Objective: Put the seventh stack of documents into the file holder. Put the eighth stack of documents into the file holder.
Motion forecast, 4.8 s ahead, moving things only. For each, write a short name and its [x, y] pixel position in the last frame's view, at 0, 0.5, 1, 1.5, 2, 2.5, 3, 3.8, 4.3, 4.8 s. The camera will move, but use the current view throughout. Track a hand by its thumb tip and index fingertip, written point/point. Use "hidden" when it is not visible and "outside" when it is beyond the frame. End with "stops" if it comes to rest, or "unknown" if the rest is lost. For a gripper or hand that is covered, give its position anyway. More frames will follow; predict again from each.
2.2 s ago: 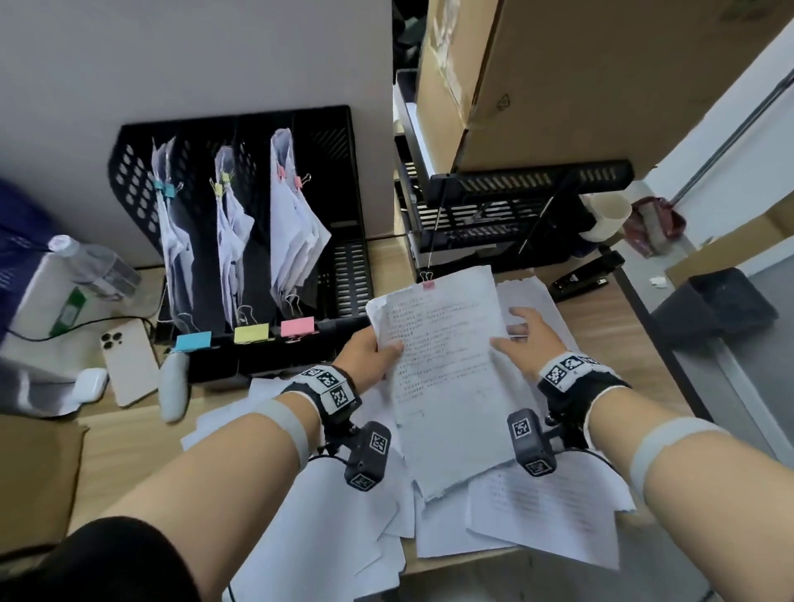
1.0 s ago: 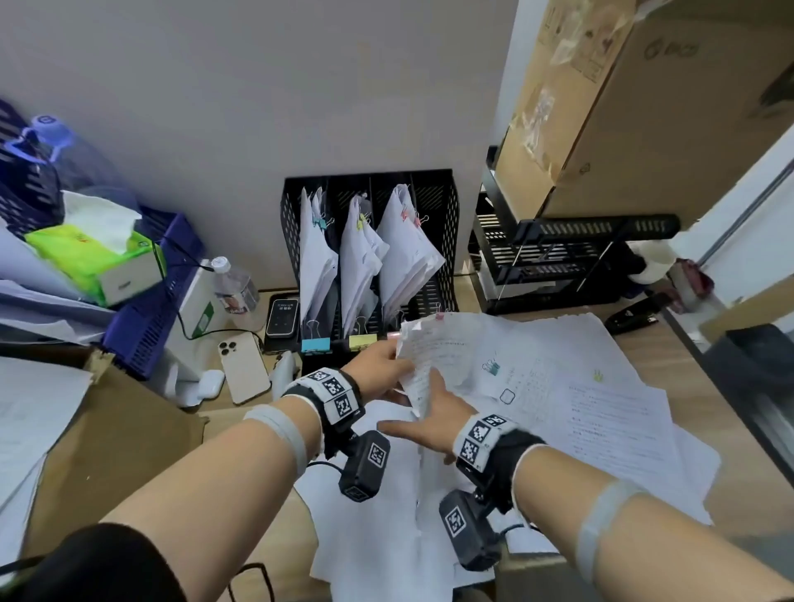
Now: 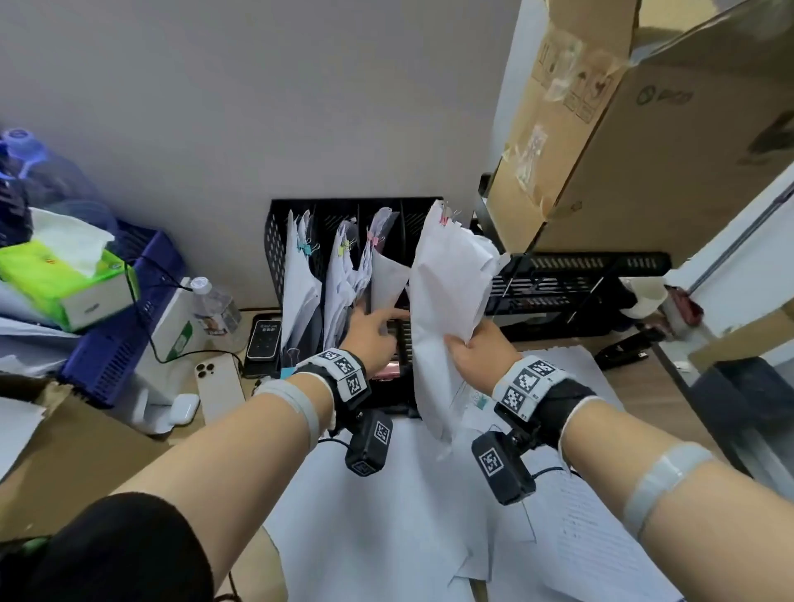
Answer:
document stack with pink clip: [447, 304] [438, 278] [408, 230] [409, 251] [387, 274] [387, 273] [392, 291] stops
document stack with yellow clip: [595, 528] [595, 528] [595, 528] [595, 528] [595, 528] [595, 528] [595, 528] [643, 505] [608, 444] [448, 424]
left hand: [384, 342]/[410, 315] [380, 328]/[364, 295] [374, 335]/[366, 294] [369, 334]/[362, 307] [378, 320]/[345, 316] [376, 308]/[376, 325] [439, 363]/[441, 380] [569, 468]/[545, 451] [510, 405]/[509, 394] [371, 384]/[378, 381]
right hand: [451, 334]/[443, 332] [446, 301]/[440, 293] [391, 276]/[395, 282] [407, 290]/[404, 301] [392, 288]/[399, 302] [401, 283]/[404, 296] [473, 355]/[466, 365] [657, 507]/[660, 499] [609, 424]/[612, 412] [481, 381]/[485, 365]

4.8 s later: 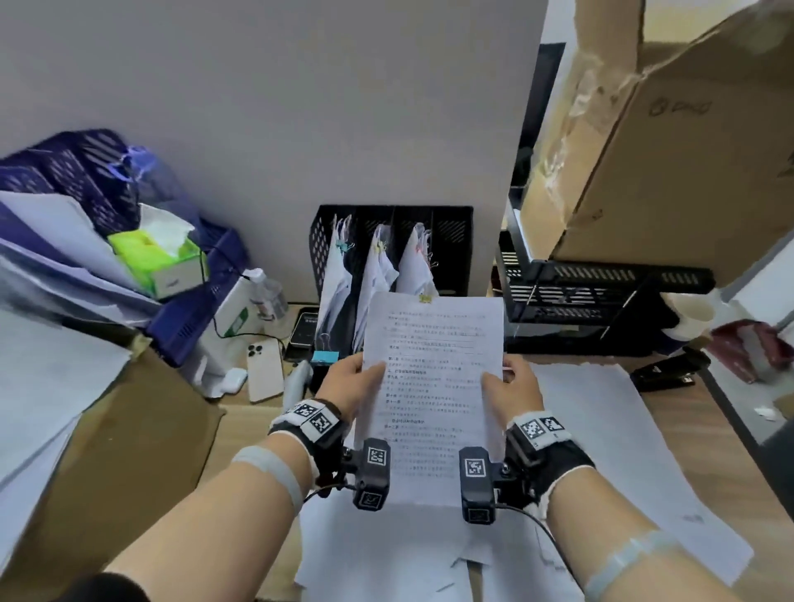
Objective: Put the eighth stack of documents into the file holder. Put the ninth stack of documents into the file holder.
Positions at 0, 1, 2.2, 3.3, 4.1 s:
document stack with yellow clip: [432, 391] [342, 427] [375, 228] [375, 269] [375, 269]
document stack with blue clip: [525, 444] [525, 444] [525, 444] [525, 444] [561, 454]
left hand: [384, 366]/[391, 365] [351, 371]/[364, 357] [352, 332]/[346, 292] [450, 399]/[452, 402] [508, 431]/[502, 421]
right hand: [487, 374]/[493, 360] [384, 409]/[382, 398] [377, 245]/[386, 222] [499, 387]/[489, 383] [597, 463]/[610, 430]

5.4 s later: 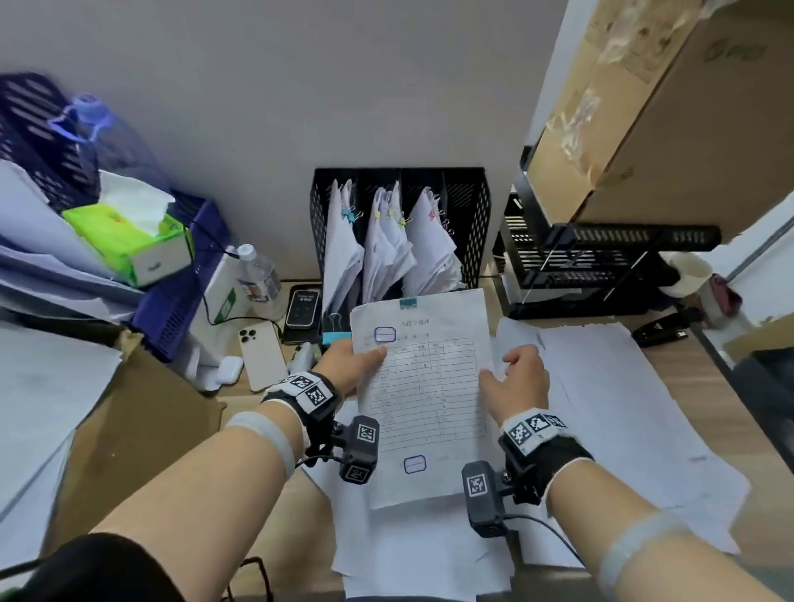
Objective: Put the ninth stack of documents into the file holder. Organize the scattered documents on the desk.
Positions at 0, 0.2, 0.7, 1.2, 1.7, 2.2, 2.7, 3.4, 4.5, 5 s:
document stack with blue clip: [424, 395] [389, 389] [366, 384] [400, 311] [372, 232] [360, 187] [334, 243] [347, 258] stops
pile of loose white sheets: [422, 540] [422, 540] [422, 540] [422, 540] [422, 540] [422, 540] [422, 540] [397, 486] [425, 491] [417, 475]
left hand: [383, 350]/[390, 350] [355, 345]/[361, 345] [340, 321]/[353, 326] [343, 320]/[349, 278] [332, 295]/[310, 259] [333, 294]/[313, 263] [330, 301]/[340, 293] [334, 472]/[324, 489] [354, 500]/[343, 485] [341, 458]/[338, 447]
right hand: [485, 369]/[504, 361] [382, 398]/[419, 359] [379, 397]/[370, 355] [407, 354]/[399, 354] [385, 265]/[381, 252] [360, 225]/[365, 191] [345, 261]/[349, 267] [438, 469]/[450, 457] [466, 432]/[449, 409] [465, 422]/[453, 403]

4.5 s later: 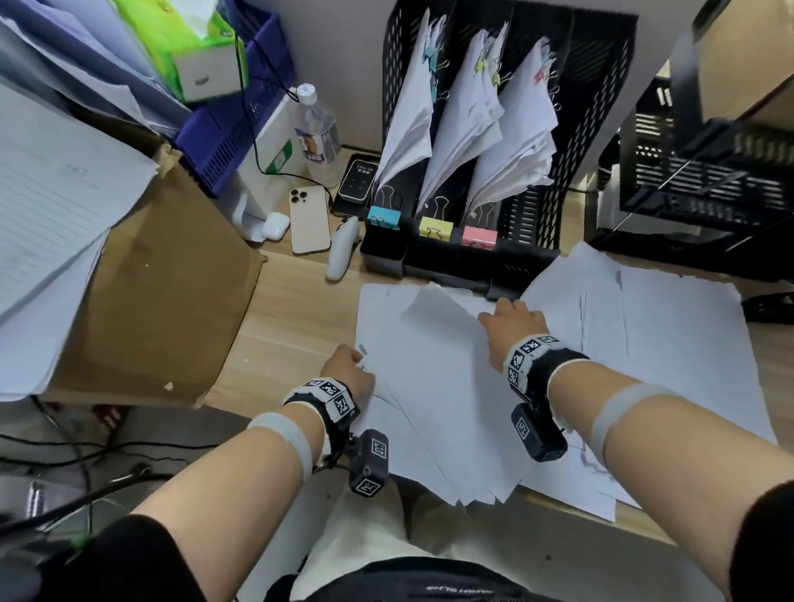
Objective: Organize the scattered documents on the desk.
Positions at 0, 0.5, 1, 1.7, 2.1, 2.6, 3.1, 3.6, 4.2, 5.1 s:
pile of loose white sheets: [437, 391] [434, 372] [427, 371] [402, 258] [435, 259] [513, 283] [674, 371] [695, 375] [714, 385] [708, 381]
left hand: [366, 377]/[360, 361] [362, 336]/[361, 325] [403, 347]/[388, 349] [360, 265]/[368, 246] [413, 268]/[414, 247] [476, 254]/[479, 240] [600, 366]/[592, 361] [610, 369]/[605, 365] [622, 339]/[608, 358] [631, 348]/[635, 338]
right hand: [496, 349]/[486, 322] [498, 339]/[491, 316] [475, 383]/[485, 379] [460, 288]/[496, 257] [494, 295]/[532, 270] [578, 316]/[571, 318] [741, 397]/[730, 391] [745, 387]/[742, 380] [758, 413]/[762, 384] [725, 376]/[738, 360]

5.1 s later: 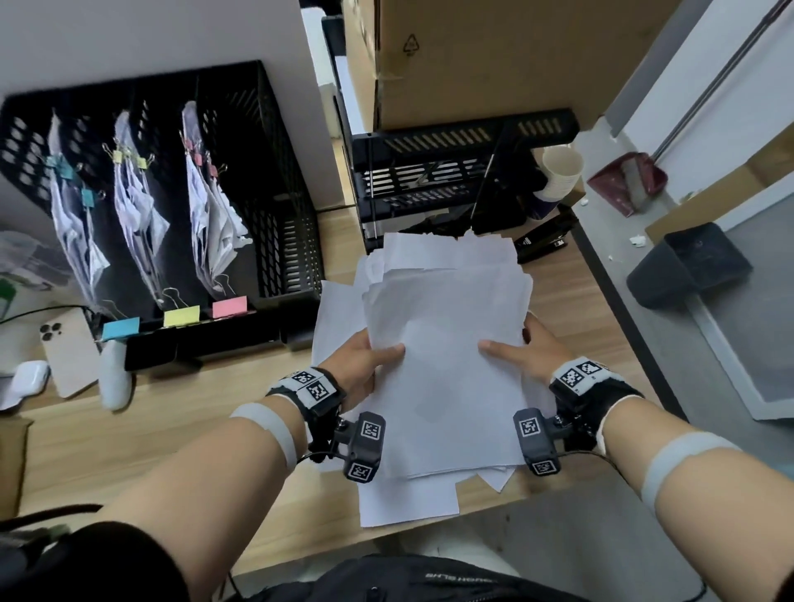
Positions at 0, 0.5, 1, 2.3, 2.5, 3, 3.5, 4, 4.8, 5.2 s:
pile of loose white sheets: [447, 366] [441, 296] [444, 339] [425, 375] [431, 375] [453, 376] [459, 374] [456, 377] [533, 314] [526, 340]
spread of loose white sheets: [347, 317] [347, 317] [347, 317] [347, 317] [347, 317] [347, 317] [347, 317] [347, 317] [404, 343] [416, 337]
left hand: [402, 353]/[409, 337] [369, 292]/[369, 299] [365, 358]/[374, 352] [376, 362]/[354, 343] [384, 391]/[376, 384] [419, 396]/[405, 386] [418, 384]/[407, 365] [422, 376]/[410, 376] [390, 370]/[339, 340] [426, 343]/[394, 340]
right hand: [479, 342]/[501, 314] [478, 295]/[499, 282] [472, 346]/[503, 315] [488, 373]/[503, 347] [493, 392]/[511, 365] [502, 385]/[505, 374] [506, 390]/[509, 378] [503, 394]/[504, 370] [600, 323]/[600, 312] [575, 352]/[594, 342]

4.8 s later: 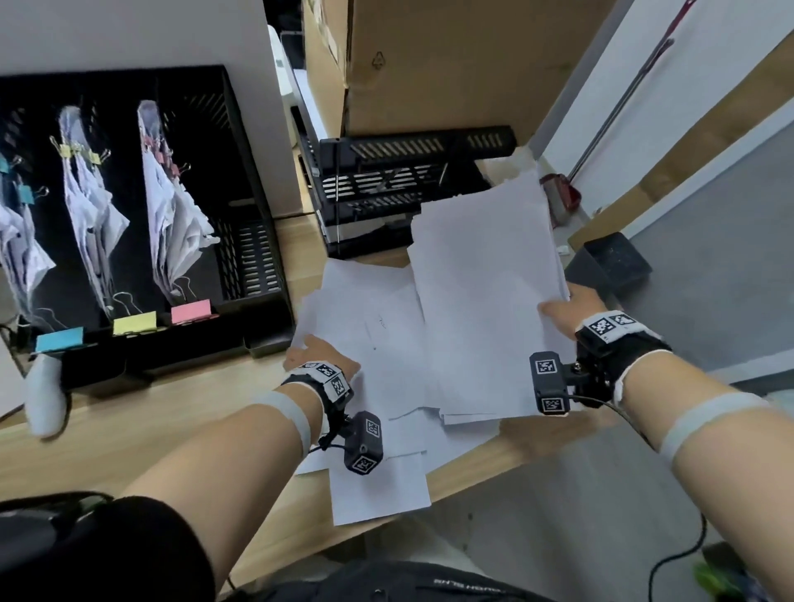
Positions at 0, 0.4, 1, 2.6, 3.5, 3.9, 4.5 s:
pile of loose white sheets: [490, 304] [485, 330] [479, 359] [420, 353] [419, 304] [426, 304] [438, 287]
spread of loose white sheets: [372, 341] [385, 334] [391, 312] [394, 348] [409, 293] [426, 303] [441, 287]
left hand: [360, 368]/[306, 344] [394, 339]/[361, 341] [415, 346]/[411, 343] [327, 376]/[328, 378] [347, 346]/[364, 328] [386, 307]/[385, 273] [375, 280]/[376, 270]
right hand: [547, 307]/[545, 298] [528, 336]/[541, 327] [532, 369]/[535, 363] [469, 359]/[475, 353] [456, 313]/[462, 298] [470, 308]/[479, 298] [499, 291]/[502, 285]

